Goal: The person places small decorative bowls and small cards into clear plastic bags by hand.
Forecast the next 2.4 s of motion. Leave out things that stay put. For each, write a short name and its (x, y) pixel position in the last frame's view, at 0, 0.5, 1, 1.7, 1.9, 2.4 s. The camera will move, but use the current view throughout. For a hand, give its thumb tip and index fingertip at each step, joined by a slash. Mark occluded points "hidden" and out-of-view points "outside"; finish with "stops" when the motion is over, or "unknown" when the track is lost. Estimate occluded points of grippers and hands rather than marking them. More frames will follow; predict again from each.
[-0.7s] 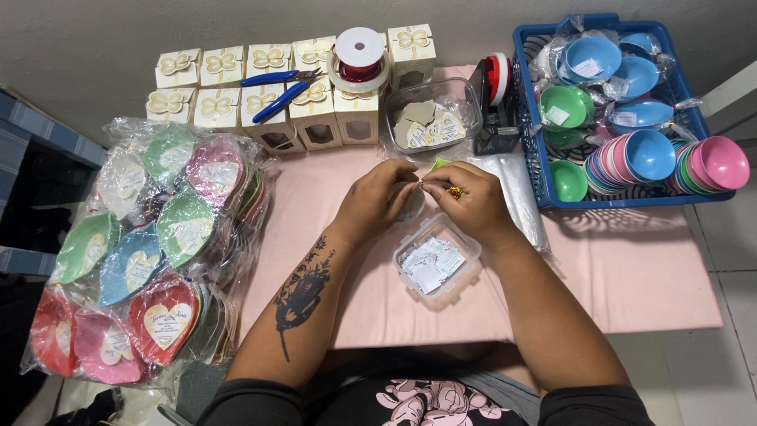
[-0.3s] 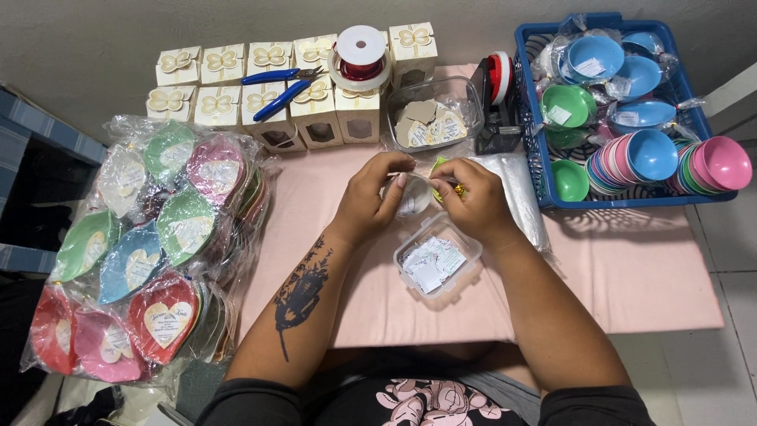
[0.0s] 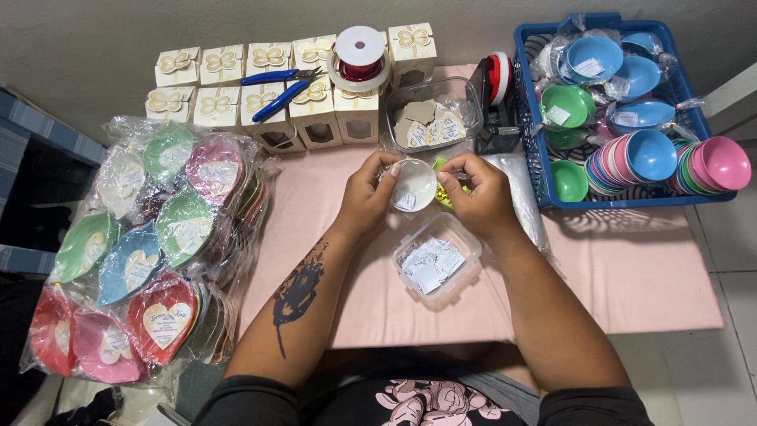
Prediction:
white bowl with card in clear plastic bag: (413, 186) (431, 154) (425, 168) (485, 148) (584, 84) (654, 57)
left hand: (394, 169)/(402, 164) (368, 154)/(384, 155) (376, 157)/(392, 163) (385, 160)/(401, 172) (389, 161)/(402, 174) (385, 163)/(395, 176)
right hand: (441, 177)/(441, 173) (461, 164)/(459, 172) (458, 166)/(457, 178) (527, 135)/(523, 129) (642, 89)/(634, 81) (667, 96)/(689, 71)

